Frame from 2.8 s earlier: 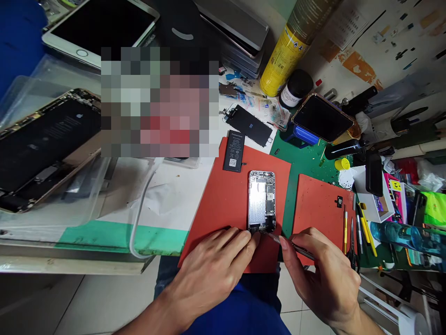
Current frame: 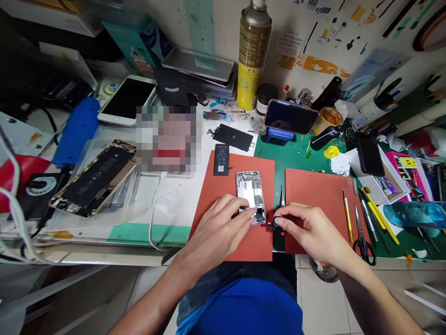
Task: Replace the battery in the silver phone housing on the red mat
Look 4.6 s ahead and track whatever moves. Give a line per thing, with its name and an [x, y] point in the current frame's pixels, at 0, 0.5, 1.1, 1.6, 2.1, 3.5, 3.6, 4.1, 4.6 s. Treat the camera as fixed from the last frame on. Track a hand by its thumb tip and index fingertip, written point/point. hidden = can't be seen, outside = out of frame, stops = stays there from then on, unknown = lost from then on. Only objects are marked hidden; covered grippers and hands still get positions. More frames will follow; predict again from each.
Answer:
small black phone component: [272, 223] [256, 209] [261, 207] [261, 207] [260, 207] [258, 209] stops
left hand: [249, 218]/[257, 213] [245, 211]/[254, 207] [247, 211]/[254, 207] [246, 211]/[253, 208] [249, 210]/[253, 210] [251, 219]/[253, 215] [254, 223]/[254, 215] stops
right hand: [276, 219]/[270, 224] [263, 210]/[252, 209] [268, 206]/[262, 206] [268, 206]/[261, 209] [266, 207]/[258, 208] stops

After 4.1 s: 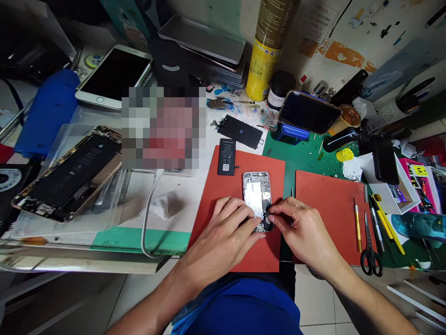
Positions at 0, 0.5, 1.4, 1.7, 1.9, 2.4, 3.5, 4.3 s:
left hand: [263, 233]/[263, 224] [263, 233]/[262, 228] [263, 232]/[263, 227] [263, 233]/[263, 226] [264, 233]/[264, 228] [263, 232]/[263, 230] [253, 232]/[268, 221] [254, 233]/[266, 223]

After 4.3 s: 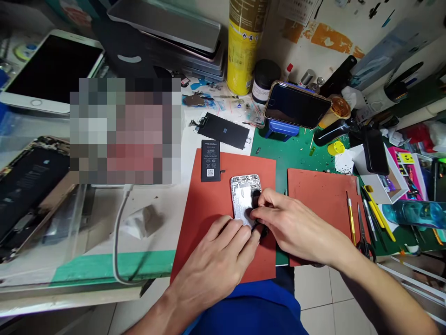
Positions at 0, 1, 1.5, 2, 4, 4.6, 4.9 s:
silver precision screwdriver with red cap: [286, 192] [286, 192] [286, 192] [286, 192] [374, 217] [305, 246] [300, 247]
left hand: [247, 242]/[258, 230] [247, 243]/[259, 234] [253, 241]/[268, 232] [255, 242]/[268, 232] [240, 244]/[274, 232] [264, 250]/[265, 232] [261, 249]/[264, 233]
right hand: [268, 221]/[256, 226] [278, 212]/[268, 221] outside [309, 244]/[304, 246] [359, 210]/[384, 212] [303, 240]/[316, 220] [298, 243]/[310, 224]

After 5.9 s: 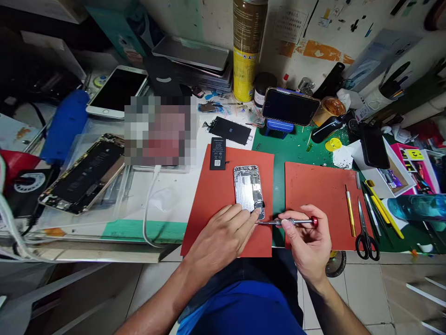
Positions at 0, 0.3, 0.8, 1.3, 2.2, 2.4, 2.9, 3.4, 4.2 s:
silver precision screwdriver with red cap: [290, 221] [290, 222] [291, 227] [285, 224] [269, 216] [263, 218] [262, 219] [266, 220] [311, 218]
left hand: [252, 223]/[261, 212] [251, 223]/[261, 213] [248, 224]/[261, 212] [244, 224]/[259, 211] [246, 224]/[256, 221] [246, 224]/[256, 224] [247, 223]/[257, 220] [248, 224]/[258, 220] [243, 225]/[259, 212]
right hand: [286, 223]/[300, 210] [285, 224]/[299, 210] [291, 233]/[302, 217] [284, 227]/[287, 210] [272, 217]/[265, 218] [265, 221]/[267, 225] [272, 221]/[266, 225] [271, 222]/[264, 224] [308, 216]/[310, 212]

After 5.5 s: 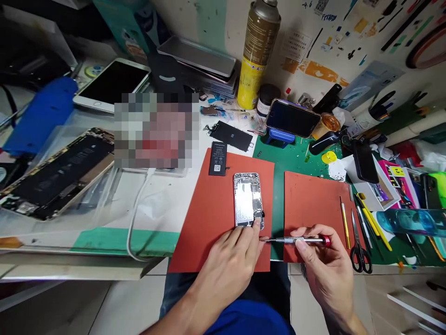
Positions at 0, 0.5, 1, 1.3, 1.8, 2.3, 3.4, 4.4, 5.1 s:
silver precision screwdriver with red cap: [297, 240] [295, 239] [296, 239] [296, 238] [297, 241] [304, 235] [266, 231] [257, 229] [258, 229]
left hand: [258, 240]/[262, 220] [248, 241]/[261, 221] [243, 241]/[263, 220] [242, 241]/[263, 219] [244, 241]/[263, 220] [244, 249]/[258, 226] [265, 255]/[258, 239] [270, 254]/[261, 248] [270, 254]/[261, 250]
right hand: [300, 243]/[309, 235] [297, 243]/[306, 234] [297, 242]/[305, 235] [297, 240]/[305, 235] [296, 247]/[305, 239] [305, 246]/[318, 235] [272, 235]/[263, 233] [261, 231]/[248, 226] [261, 231]/[249, 231]

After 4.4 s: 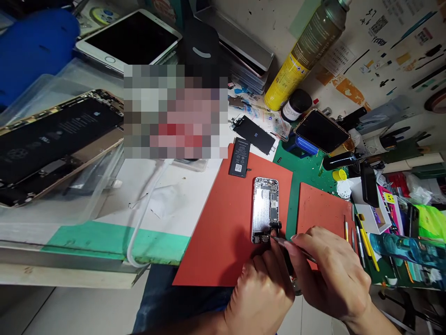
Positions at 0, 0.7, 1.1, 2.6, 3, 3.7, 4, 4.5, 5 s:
silver precision screwdriver with red cap: [291, 247] [293, 247] [289, 242] [361, 231] [312, 252] [312, 255] [315, 257] [319, 258] [317, 247]
left hand: [281, 268]/[273, 260] [280, 267]/[273, 263] [272, 267]/[270, 261] [270, 245]/[282, 231] [277, 249]/[276, 246] [274, 246]/[277, 249] [272, 248]/[276, 250] [282, 255]/[278, 252] [274, 259]/[279, 244]
right hand: [292, 248]/[286, 243] [294, 249]/[286, 249] [296, 246]/[289, 249] [359, 231]/[366, 234] [313, 258]/[320, 251] [313, 261]/[320, 254] [315, 264]/[324, 256] [323, 267]/[332, 259] [311, 251]/[321, 243]

